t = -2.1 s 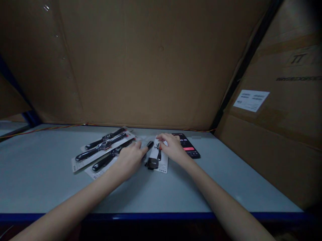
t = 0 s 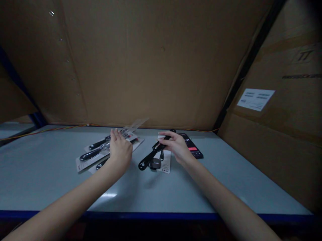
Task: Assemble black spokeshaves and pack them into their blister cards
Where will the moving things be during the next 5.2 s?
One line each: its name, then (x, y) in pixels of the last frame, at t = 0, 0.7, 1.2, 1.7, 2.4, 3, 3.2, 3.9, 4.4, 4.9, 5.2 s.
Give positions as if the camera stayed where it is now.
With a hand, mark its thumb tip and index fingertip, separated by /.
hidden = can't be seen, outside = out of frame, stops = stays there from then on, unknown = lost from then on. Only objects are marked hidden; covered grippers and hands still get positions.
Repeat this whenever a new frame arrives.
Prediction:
black spokeshave body: (157, 147) (156, 151) (139, 147) (142, 149) (151, 156) (144, 150) (144, 151) (147, 155) (148, 156) (151, 159) (151, 158)
clear plastic blister cover: (128, 131) (114, 142) stops
steel spokeshave blade: (156, 163) (155, 163) (155, 163) (156, 154) (150, 150) (142, 146) (143, 148) (146, 152) stops
black spokeshave cap plate: (153, 167) (153, 167) (153, 167) (153, 167) (153, 167) (153, 164) (155, 158) (157, 149) (154, 150) (149, 155) (147, 156)
left hand: (127, 147)/(127, 144) (158, 151)/(160, 146) (141, 143)/(144, 142) (141, 142)/(146, 144) (148, 149)/(153, 149) (146, 149)/(147, 145) (146, 150)/(147, 147) (147, 150)/(149, 150) (151, 152)/(150, 150) (148, 150)/(153, 152) (148, 149)/(152, 150)
right hand: (160, 140)/(160, 134) (155, 143)/(153, 129) (158, 165)/(161, 156) (158, 152)/(162, 155) (149, 152)/(151, 146) (152, 172)/(156, 166) (157, 164)/(156, 160) (157, 145)/(158, 144) (155, 145)/(154, 147) (151, 149)/(154, 153) (149, 149)/(152, 150)

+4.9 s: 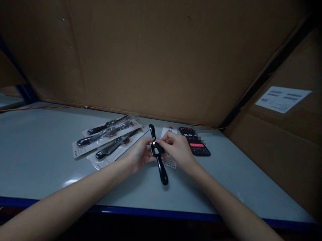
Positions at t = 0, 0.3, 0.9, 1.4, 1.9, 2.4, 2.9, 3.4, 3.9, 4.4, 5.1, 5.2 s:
black spokeshave body: (157, 151) (158, 150) (150, 144) (152, 146) (154, 149) (155, 151) stops
steel spokeshave blade: (156, 149) (156, 146) (154, 141) (156, 144) hidden hidden hidden hidden hidden hidden hidden hidden
black spokeshave cap plate: (160, 147) (158, 148) (151, 143) (153, 145) (156, 148) (156, 150) (157, 148) (157, 149) hidden hidden (157, 149) (157, 149)
small metal thumb screw: hidden hidden (164, 139) (166, 139) (163, 135) (155, 146) (155, 143) (155, 146) (154, 144) (153, 145) (158, 147) (159, 146)
left hand: (156, 141)/(162, 144) (156, 140)/(161, 142) (154, 141)/(154, 140) (153, 142)/(156, 141) (155, 145)/(160, 146) (155, 150)/(161, 147) (158, 153)/(161, 145) (161, 155)/(160, 145) (161, 155)/(161, 148) (162, 156)/(162, 148) stops
right hand: (159, 141)/(162, 145) (157, 140)/(160, 142) (167, 139)/(167, 135) (166, 139)/(167, 139) (165, 134)/(164, 135) (157, 146)/(157, 148) (157, 144)/(156, 143) (159, 146)/(155, 146) (158, 147)/(155, 147) (157, 147)/(153, 148) (160, 146)/(163, 148) (160, 147)/(162, 149)

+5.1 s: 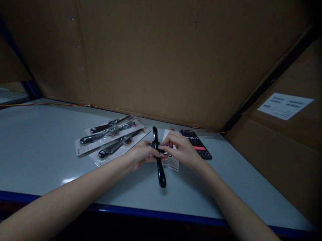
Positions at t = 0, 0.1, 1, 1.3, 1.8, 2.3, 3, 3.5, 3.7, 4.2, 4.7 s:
left hand: (165, 158)/(165, 150) (164, 157)/(165, 150) (164, 156)/(163, 146) (164, 158)/(161, 146) (166, 161)/(166, 150) (166, 157)/(164, 148) (164, 159)/(162, 147) (162, 158)/(160, 145) stops
right hand: (161, 147)/(165, 149) (161, 148)/(164, 150) (161, 147)/(160, 146) (157, 148)/(163, 147) (156, 145)/(156, 148) (164, 149)/(157, 145) (164, 150)/(160, 149) (158, 146)/(163, 157) (161, 146)/(158, 147) (160, 147)/(158, 147) (161, 145)/(163, 154)

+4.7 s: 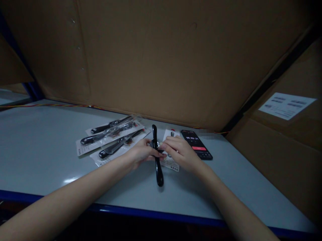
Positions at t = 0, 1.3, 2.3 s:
right hand: (161, 146)/(164, 155) (162, 146)/(162, 146) (165, 146)/(162, 148)

